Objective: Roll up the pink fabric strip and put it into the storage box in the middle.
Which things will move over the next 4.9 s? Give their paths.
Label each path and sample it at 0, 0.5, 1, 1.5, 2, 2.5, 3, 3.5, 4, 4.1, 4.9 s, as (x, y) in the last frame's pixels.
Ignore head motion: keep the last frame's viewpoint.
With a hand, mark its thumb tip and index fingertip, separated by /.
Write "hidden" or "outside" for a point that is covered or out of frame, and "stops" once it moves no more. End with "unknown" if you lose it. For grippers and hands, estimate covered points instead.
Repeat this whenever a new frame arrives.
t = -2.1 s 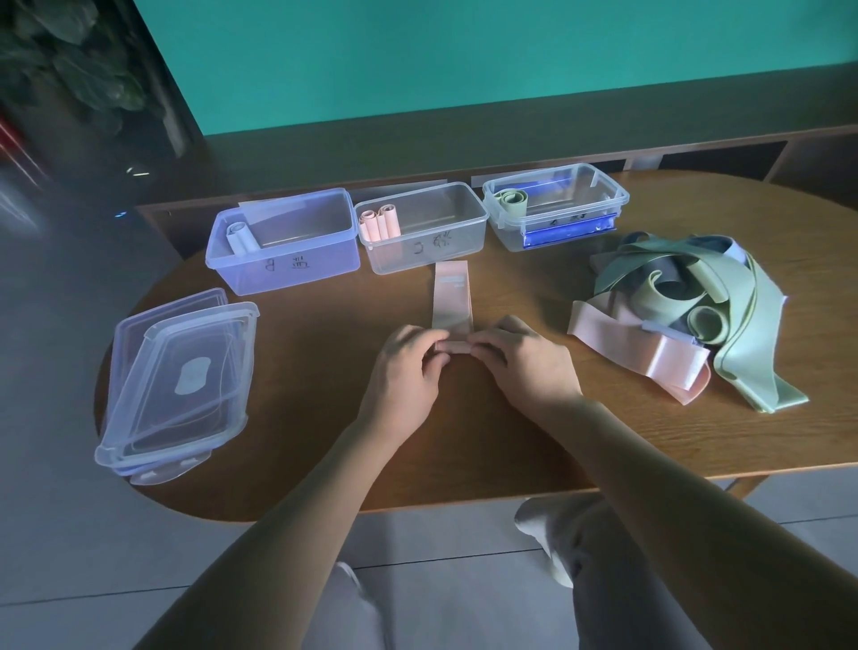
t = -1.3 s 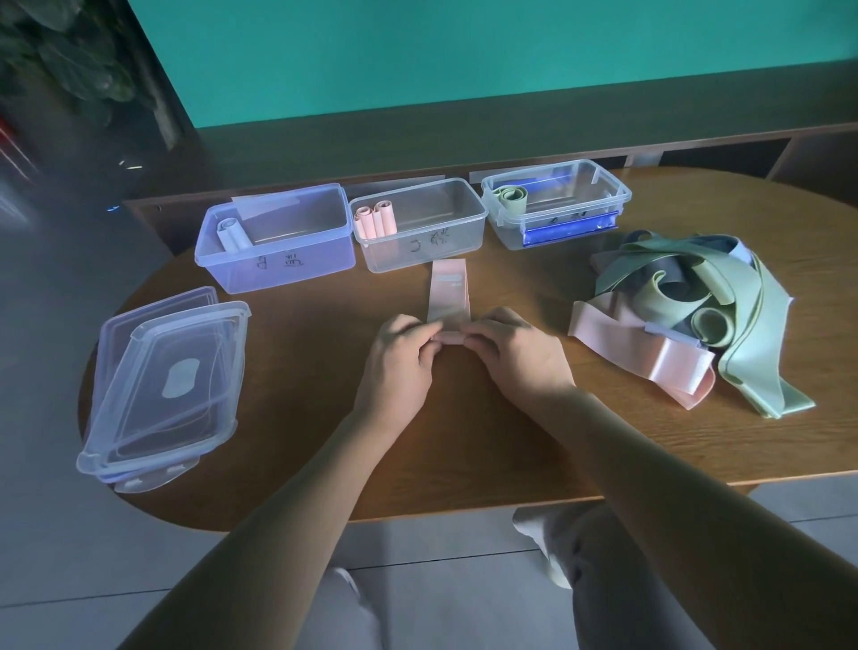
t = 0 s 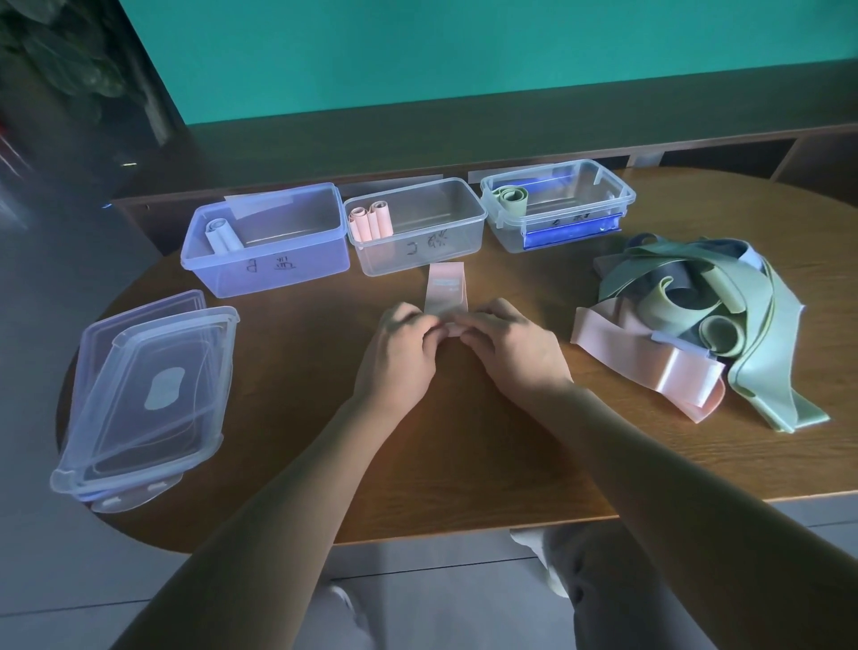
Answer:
pink fabric strip: (446, 295) (446, 288) (445, 285) (445, 283) (440, 283) (440, 280) (438, 280) (442, 280) (442, 277) (441, 279) (463, 352)
left hand: (435, 329)/(435, 326) (443, 328)/(442, 316) (438, 321)/(441, 299) (439, 306)/(440, 291) (437, 307)/(434, 297) (436, 299)/(429, 285) (434, 298)/(435, 284) (436, 290)/(434, 263) (434, 286)/(426, 273) (439, 290)/(425, 275) (457, 356)/(445, 356)
right hand: (464, 329)/(453, 315) (461, 314)/(458, 307) (456, 307)/(451, 305) (459, 305)/(454, 291) (459, 295)/(454, 284) (459, 296)/(458, 283) (451, 280)/(452, 278) (456, 281)/(452, 260) (446, 271)/(443, 266) (449, 273)/(448, 268) (471, 367)/(472, 349)

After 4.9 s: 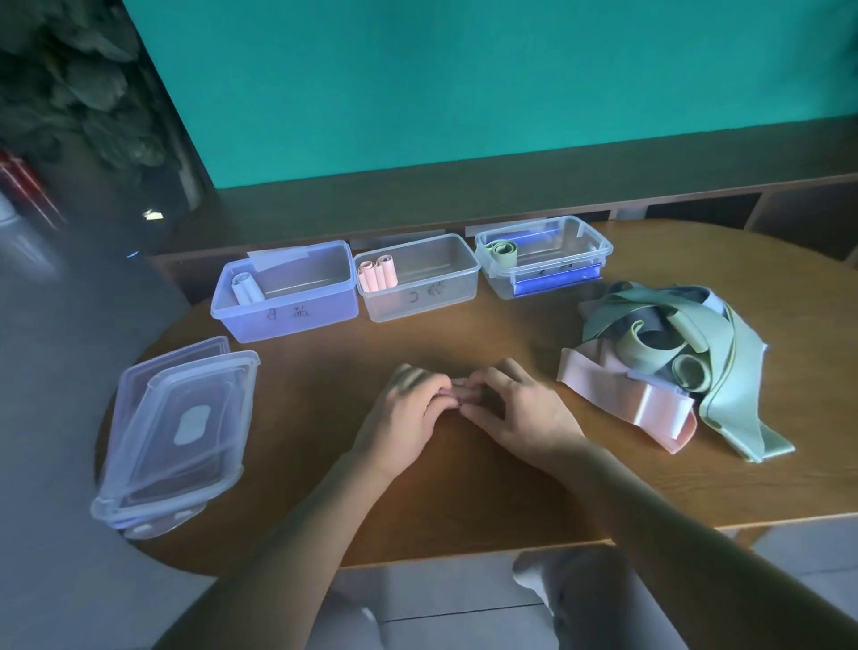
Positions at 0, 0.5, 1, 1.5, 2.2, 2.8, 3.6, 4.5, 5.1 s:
pink fabric strip: (459, 390) (454, 376) (450, 375) (444, 381) (417, 334) (411, 314) (404, 250) (400, 264) (399, 265)
left hand: (453, 393)/(442, 393) (451, 383)/(444, 371) (448, 384)/(443, 360) (449, 391)/(440, 368) (406, 330)/(404, 296) (409, 302)/(396, 291) (386, 242)/(391, 232) (388, 269)/(394, 263) (402, 284)/(400, 291)
right hand: (465, 404)/(467, 387) (467, 374)/(465, 362) (468, 379)/(466, 367) (461, 397)/(461, 390) (416, 339)/(406, 328) (416, 301)/(411, 295) (404, 242)/(409, 244) (400, 257)/(403, 253) (397, 259)/(404, 253)

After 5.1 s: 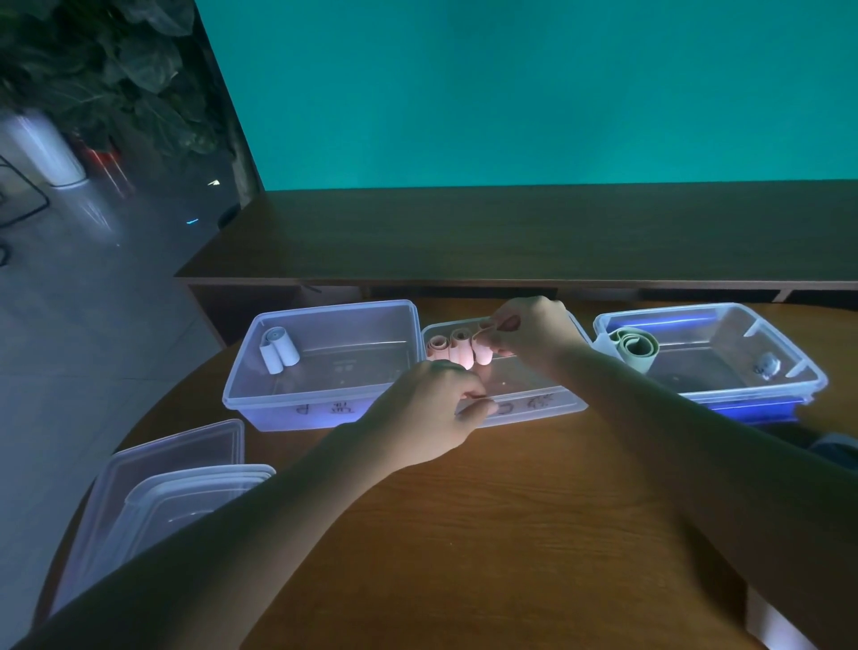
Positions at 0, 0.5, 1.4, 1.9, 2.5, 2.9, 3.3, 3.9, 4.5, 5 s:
right hand: (482, 340)/(491, 330) (481, 343)/(493, 332) (502, 350)/(507, 322) (484, 351)/(498, 326) (480, 326)/(514, 352) (476, 325)/(509, 355) (473, 327)/(506, 350) (481, 340)/(505, 343) (494, 352)/(511, 342) (504, 355)/(524, 348)

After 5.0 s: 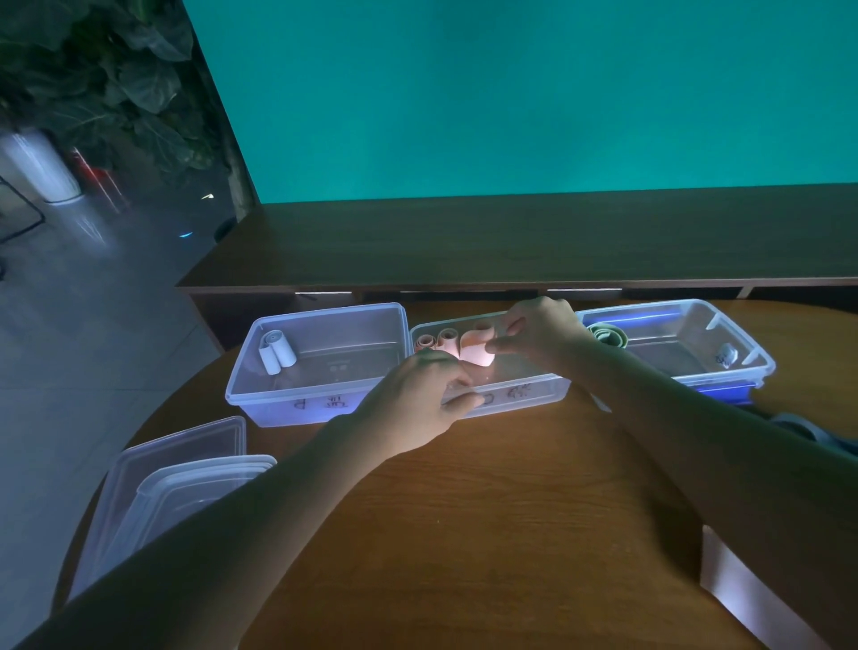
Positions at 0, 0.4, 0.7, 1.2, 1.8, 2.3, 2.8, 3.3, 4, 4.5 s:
pink fabric strip: (751, 594) (751, 594) (751, 594) (751, 594) (795, 618) (800, 577) (797, 636) outside hidden hidden
left hand: (482, 393)/(476, 378) (506, 399)/(496, 376) (622, 509)/(609, 464) (784, 599)/(782, 559) outside outside outside unknown
right hand: (485, 350)/(504, 343) (541, 374)/(564, 360) (692, 523)/(702, 504) outside outside outside outside unknown

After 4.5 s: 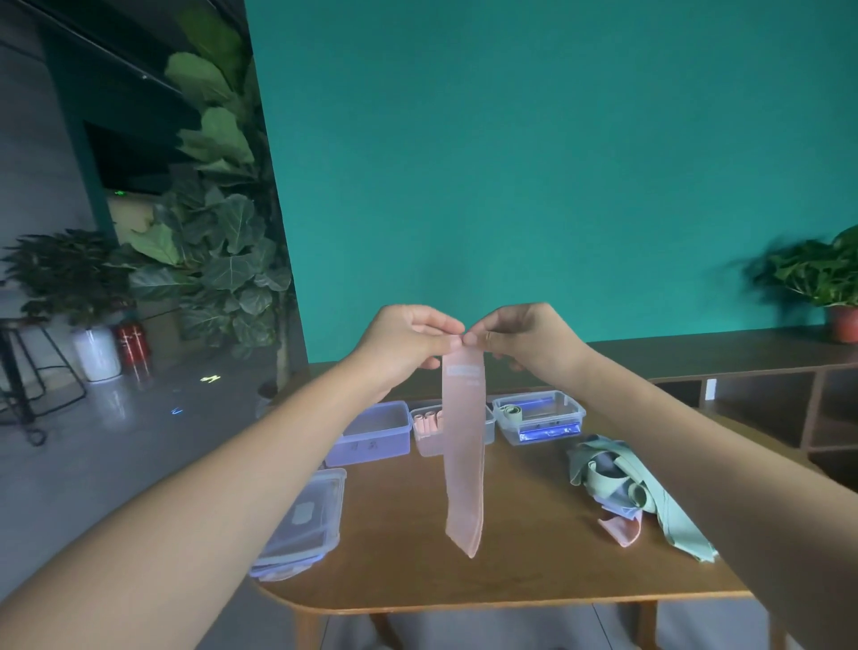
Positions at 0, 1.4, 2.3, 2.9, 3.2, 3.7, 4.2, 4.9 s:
pink fabric strip: (464, 449) (474, 534) (468, 501) stops
left hand: (458, 342)/(459, 332) (450, 449)/(448, 443) (464, 522)/(460, 512) (470, 574)/(465, 567) (467, 566)/(461, 567) (466, 561)/(457, 559) (464, 565)/(469, 563) (469, 557)/(465, 561)
right hand: (466, 334)/(472, 340) (473, 449)/(474, 445) (485, 526)/(485, 519) (481, 578)/(482, 571) (483, 573)/(485, 570) (481, 561)/(493, 560) (484, 565)/(479, 567) (486, 563)/(488, 560)

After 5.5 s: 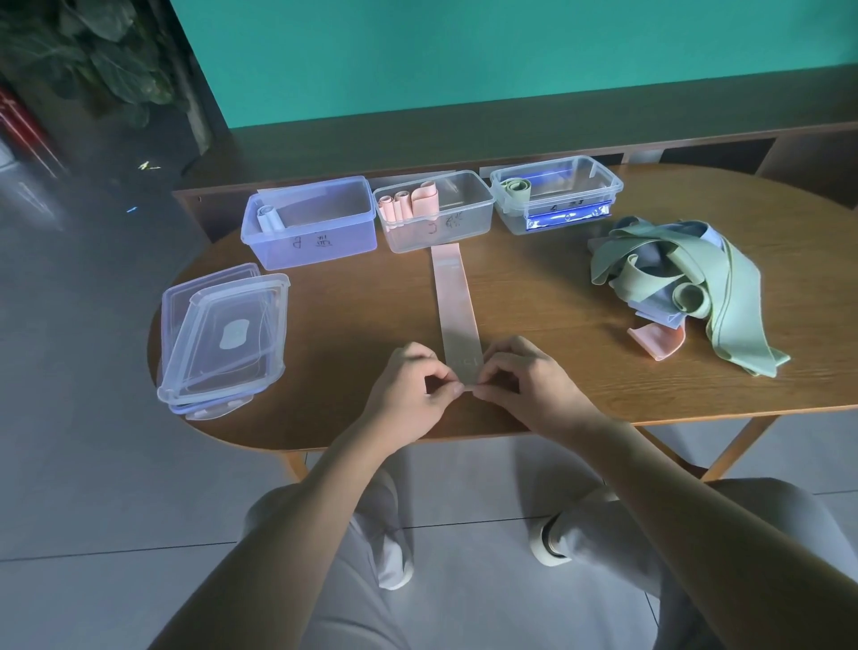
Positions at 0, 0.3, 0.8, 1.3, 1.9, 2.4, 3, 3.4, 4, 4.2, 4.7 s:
pink fabric strip: (456, 314) (456, 312) (456, 311) (456, 309) (455, 306) (455, 306) (455, 303) (455, 300) stops
left hand: (459, 380)/(455, 382) (465, 375)/(450, 381) (450, 377)/(457, 381) (460, 376)/(458, 376) (453, 373)/(455, 369) (459, 372)/(456, 373) (456, 363)/(454, 364) (461, 363)/(450, 369) (452, 361)/(459, 357) (462, 363)/(461, 356) (459, 348)/(454, 352)
right hand: (476, 393)/(484, 386) (475, 379)/(484, 382) (475, 376)/(479, 372) (471, 385)/(471, 381) (470, 363)/(479, 364) (475, 372)/(475, 375) (469, 360)/(478, 360) (473, 356)/(474, 359) (471, 355)/(468, 358) (474, 352)/(469, 353) (472, 348)/(471, 349)

